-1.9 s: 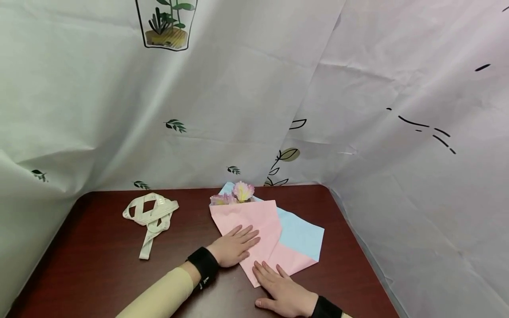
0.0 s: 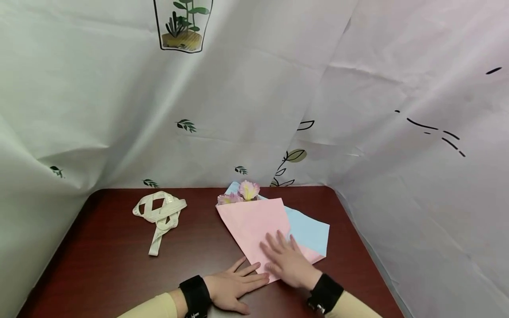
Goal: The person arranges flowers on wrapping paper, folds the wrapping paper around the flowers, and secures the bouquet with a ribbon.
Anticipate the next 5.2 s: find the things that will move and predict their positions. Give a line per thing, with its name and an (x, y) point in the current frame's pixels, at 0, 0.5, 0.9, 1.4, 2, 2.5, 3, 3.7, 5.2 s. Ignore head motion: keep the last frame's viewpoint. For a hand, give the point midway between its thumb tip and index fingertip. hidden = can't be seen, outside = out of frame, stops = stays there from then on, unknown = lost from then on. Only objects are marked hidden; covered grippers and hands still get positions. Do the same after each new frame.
left hand: (262, 300) (246, 264) (228, 232) (219, 218) (265, 258) (264, 259) (266, 260) (264, 256) (263, 254)
right hand: (267, 255) (259, 268) unknown

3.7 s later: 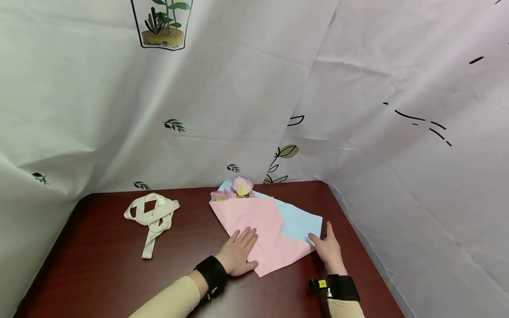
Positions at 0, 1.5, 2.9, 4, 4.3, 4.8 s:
flower bouquet in pink and blue wrapping paper: (259, 225) (255, 223) (252, 221) (259, 222) (259, 222) (245, 220)
right hand: (322, 230) (282, 249) (277, 251) (277, 256) (278, 258) (271, 249)

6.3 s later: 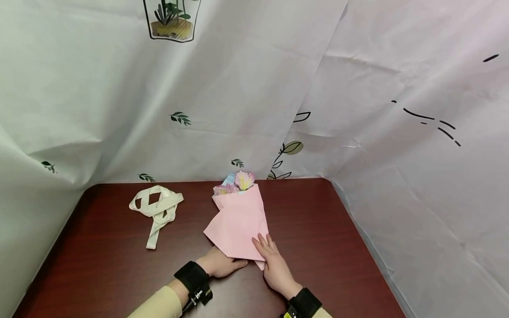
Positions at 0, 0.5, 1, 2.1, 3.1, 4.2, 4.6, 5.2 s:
left hand: (248, 258) (245, 256) (220, 248) (258, 275) (258, 278) (257, 259) (257, 250) (258, 254)
right hand: (262, 251) (262, 253) (261, 255) (258, 251) (255, 211) (262, 236) (265, 246) (268, 258)

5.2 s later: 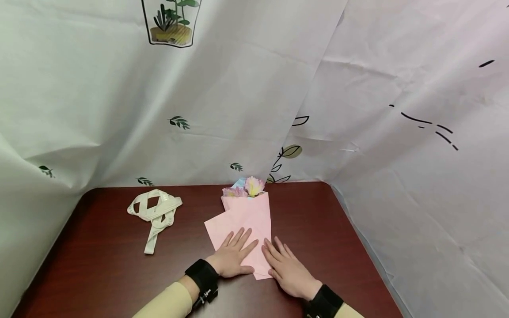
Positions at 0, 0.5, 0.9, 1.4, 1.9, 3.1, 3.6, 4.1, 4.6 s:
flower bouquet in pink and blue wrapping paper: (244, 224) (244, 224) (244, 224) (244, 224) (244, 224) (234, 223) (240, 226) (242, 227) (267, 225)
left hand: (257, 258) (258, 259) (258, 260) (257, 260) (255, 259) (237, 253) (239, 250) (231, 237) (214, 231)
right hand: (267, 263) (269, 231) (269, 209) (268, 201) unknown

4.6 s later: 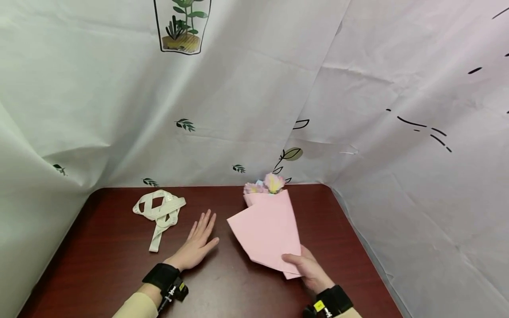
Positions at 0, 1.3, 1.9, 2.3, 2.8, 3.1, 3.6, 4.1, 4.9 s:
flower bouquet in pink and blue wrapping paper: (269, 224) (326, 223) stops
cream ribbon: (161, 214) (161, 214) (161, 214) (161, 214) (161, 207) (172, 215) (199, 216) (204, 209) (206, 213)
left hand: (217, 229) (221, 238) (218, 235) (174, 206) (177, 209) (213, 215) (191, 208) (141, 221) (84, 207)
right hand: (284, 253) (354, 239) (353, 236) (322, 213) (251, 223) (220, 218) (230, 220) (270, 209) (323, 220)

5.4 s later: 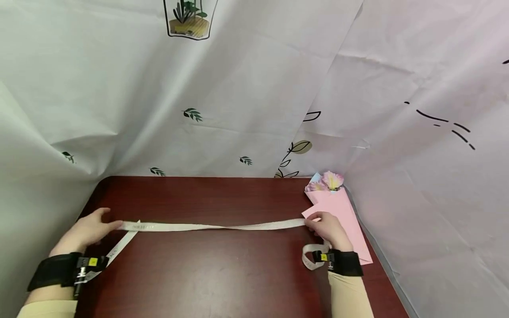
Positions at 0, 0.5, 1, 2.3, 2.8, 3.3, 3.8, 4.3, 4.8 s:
cream ribbon: (213, 227) (213, 224) (215, 226) (215, 241) (216, 249) stops
left hand: (112, 217) (172, 227) (177, 235) (151, 249) (148, 255) (148, 236) (156, 236) stops
right hand: (309, 224) (261, 225) (264, 229) (285, 245) (294, 244) (318, 223) (365, 230) (357, 237) (359, 234)

